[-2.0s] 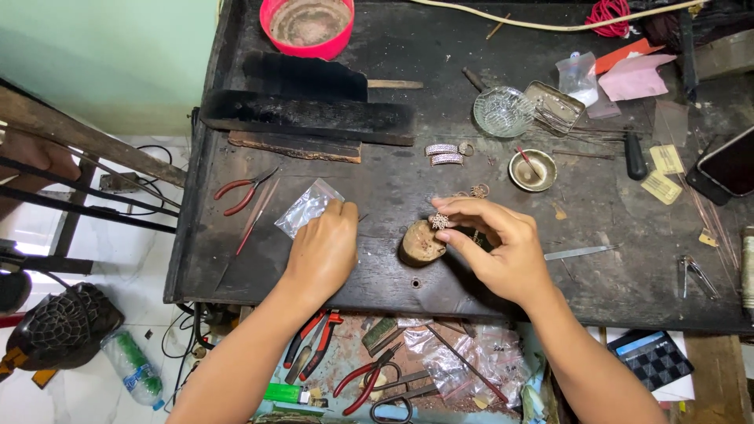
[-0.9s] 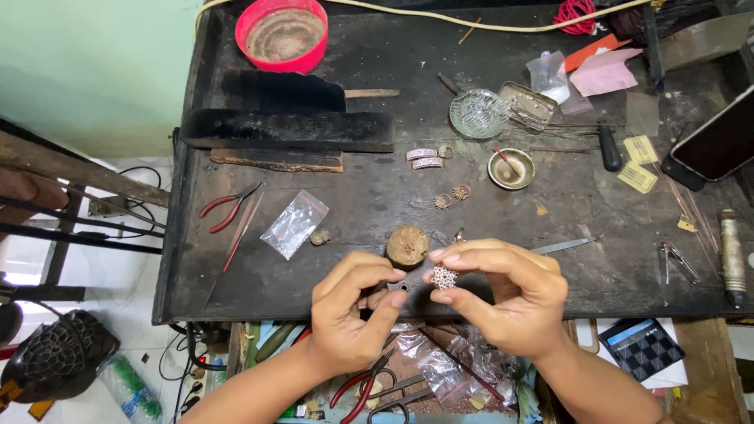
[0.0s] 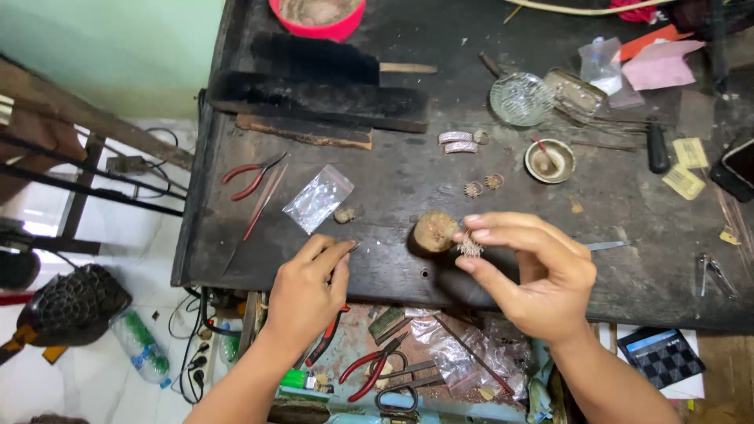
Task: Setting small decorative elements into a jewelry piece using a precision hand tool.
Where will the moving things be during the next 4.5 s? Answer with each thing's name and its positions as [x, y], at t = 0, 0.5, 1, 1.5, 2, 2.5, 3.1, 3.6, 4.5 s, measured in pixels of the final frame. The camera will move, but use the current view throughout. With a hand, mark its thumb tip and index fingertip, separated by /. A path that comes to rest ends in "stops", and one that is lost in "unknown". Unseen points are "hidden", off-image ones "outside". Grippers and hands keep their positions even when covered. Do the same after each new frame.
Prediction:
ornate cluster ring: [469, 245] [462, 236] [460, 237] [458, 236] [455, 236] [457, 228] [431, 213] stops
left hand: [344, 258]/[353, 244] [330, 242]/[339, 221] [330, 243]/[342, 217] [357, 261]/[369, 246] [358, 260]/[369, 245] [361, 262]/[369, 245] [401, 209]/[418, 198] [395, 225]/[414, 218] [399, 232]/[417, 221]
right hand: [458, 258]/[477, 239] [453, 249]/[470, 230] [450, 250]/[464, 231] [450, 250]/[463, 230] [446, 250]/[459, 229] [451, 244]/[464, 224] [424, 220]/[440, 204] [430, 223]/[433, 205] [432, 220]/[439, 220]

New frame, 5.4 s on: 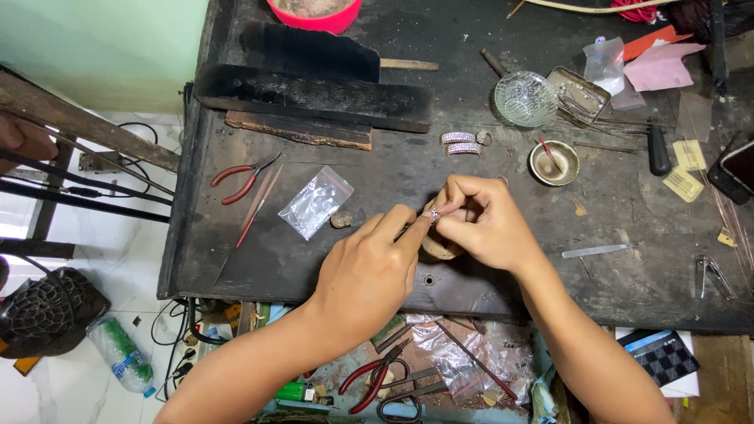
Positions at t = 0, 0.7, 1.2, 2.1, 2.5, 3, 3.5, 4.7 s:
red-handled needle file: hidden hidden [385, 181] [393, 213] [390, 216] [390, 218] [399, 227] [400, 233]
left hand: [411, 240]/[427, 223] [405, 235]/[425, 218] [380, 178]/[386, 171] [424, 214]/[425, 215] [425, 214]/[427, 219] [426, 215]/[428, 218] [429, 218]/[431, 223] [432, 220]/[433, 225]

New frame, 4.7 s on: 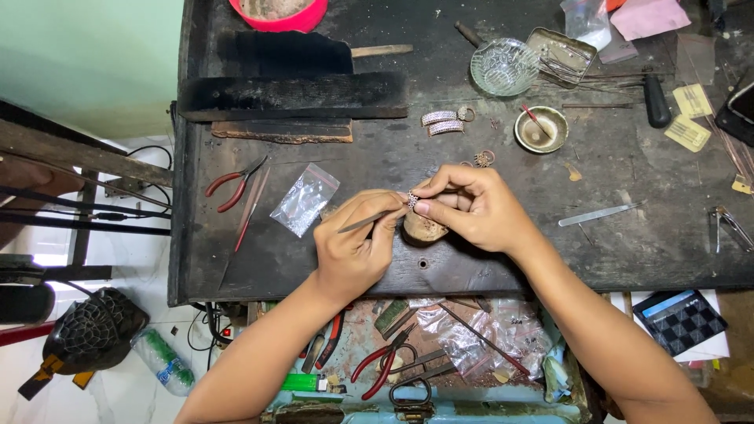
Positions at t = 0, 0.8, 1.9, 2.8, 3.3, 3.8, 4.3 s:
ornate cluster ring: [411, 200] [411, 200] [444, 232] [461, 239] [418, 194] stops
red-handled needle file: [370, 219] [375, 222] [340, 273] [337, 261] [357, 210] [365, 211] [374, 212]
left hand: [400, 203]/[403, 208] [405, 206]/[405, 211] [383, 263]/[382, 254] [380, 250]/[382, 242] [385, 197]/[394, 194] [392, 199]/[401, 198] [399, 201]/[407, 202]
right hand: [419, 208]/[421, 197] [418, 210]/[422, 196] [449, 245]/[449, 218] [459, 260]/[472, 230] [427, 197]/[420, 177] [432, 201]/[433, 195] [426, 201]/[429, 195]

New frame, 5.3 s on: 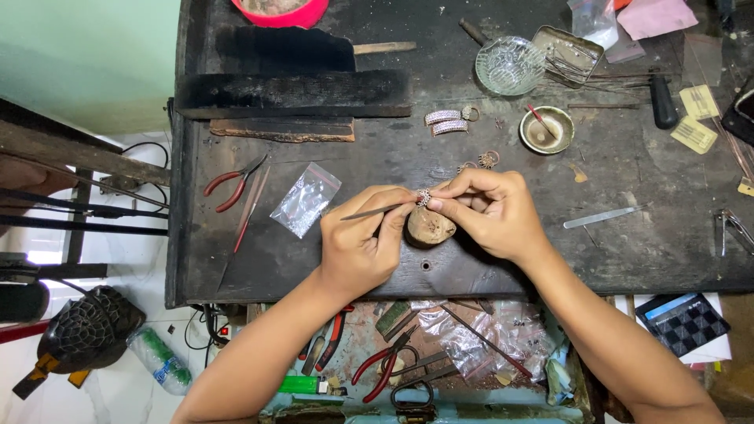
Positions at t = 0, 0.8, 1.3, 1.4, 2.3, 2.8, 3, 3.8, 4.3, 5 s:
ornate cluster ring: [423, 198] [423, 197] [424, 198] [424, 197] [450, 276] [434, 189] [426, 194] stops
red-handled needle file: [378, 211] [378, 206] [365, 198] [360, 196] [400, 296] [363, 221] [363, 204] [377, 211] [375, 207] [382, 200]
left hand: [407, 198]/[417, 204] [408, 196]/[415, 202] [397, 193]/[406, 193] [394, 194]/[402, 194] [431, 291]/[431, 261] [379, 195]/[395, 172] [386, 190]/[395, 182] [401, 197]/[407, 201] [405, 195]/[410, 199] [409, 190]/[417, 202]
right hand: [432, 204]/[437, 198] [432, 204]/[437, 200] [433, 202]/[434, 197] [429, 201]/[431, 196] [447, 308]/[463, 262] [438, 195]/[437, 180] [433, 202]/[430, 184] [432, 204]/[437, 201] stops

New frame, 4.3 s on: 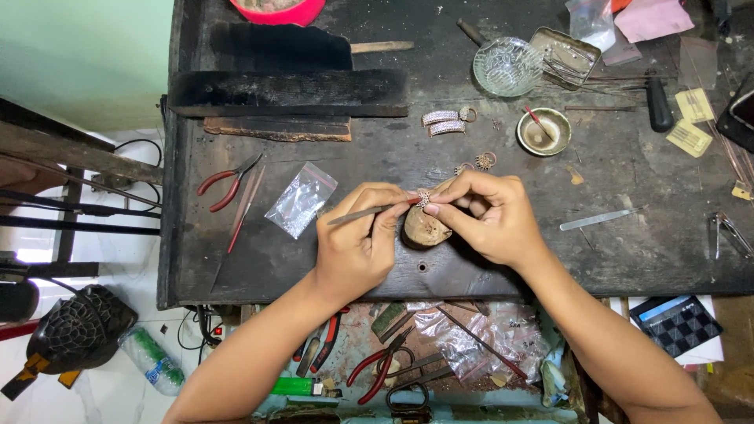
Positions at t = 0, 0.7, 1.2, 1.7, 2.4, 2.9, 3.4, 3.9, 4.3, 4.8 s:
red-handled needle file: [372, 211] [379, 205] [365, 198] [365, 199] [368, 196] [368, 199] stops
left hand: [403, 199]/[408, 204] [408, 195]/[415, 206] [396, 193]/[403, 206] stops

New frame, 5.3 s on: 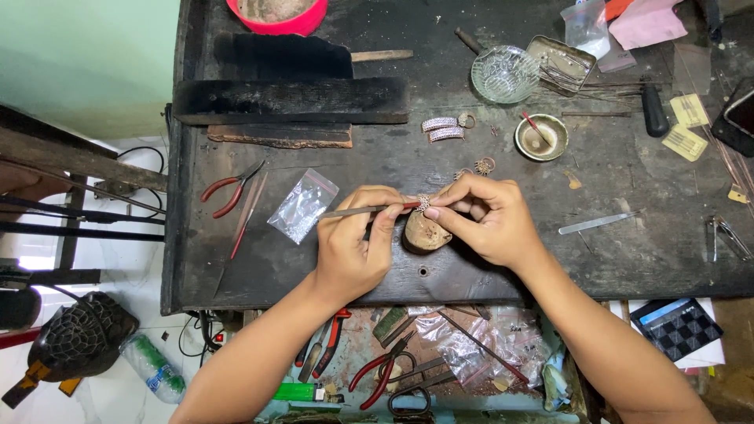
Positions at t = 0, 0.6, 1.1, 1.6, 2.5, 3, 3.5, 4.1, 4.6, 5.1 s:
ornate cluster ring: [423, 204] [423, 204] [423, 203] [424, 202] [422, 203] [437, 248] [447, 278] [443, 272] stops
red-handled needle file: [368, 210] [369, 212] [368, 211] [373, 212] [362, 202] [379, 268] [386, 294] [380, 290] [383, 306] [382, 301]
left hand: [394, 198]/[401, 205] [395, 200]/[402, 204] [396, 201]/[403, 205] [404, 200]/[411, 207] [382, 196]/[391, 199] [421, 263]/[414, 241] [427, 288]/[424, 262] [425, 289]/[419, 256] [434, 295]/[421, 275] [439, 296]/[415, 274]
right hand: [428, 210]/[434, 206] [430, 211]/[433, 206] [429, 212]/[433, 205] [428, 212]/[433, 207] [432, 210]/[435, 203] [441, 256]/[442, 237] [446, 307]/[459, 265] [459, 279]/[458, 259] [460, 267]/[448, 258] [468, 276]/[443, 253]

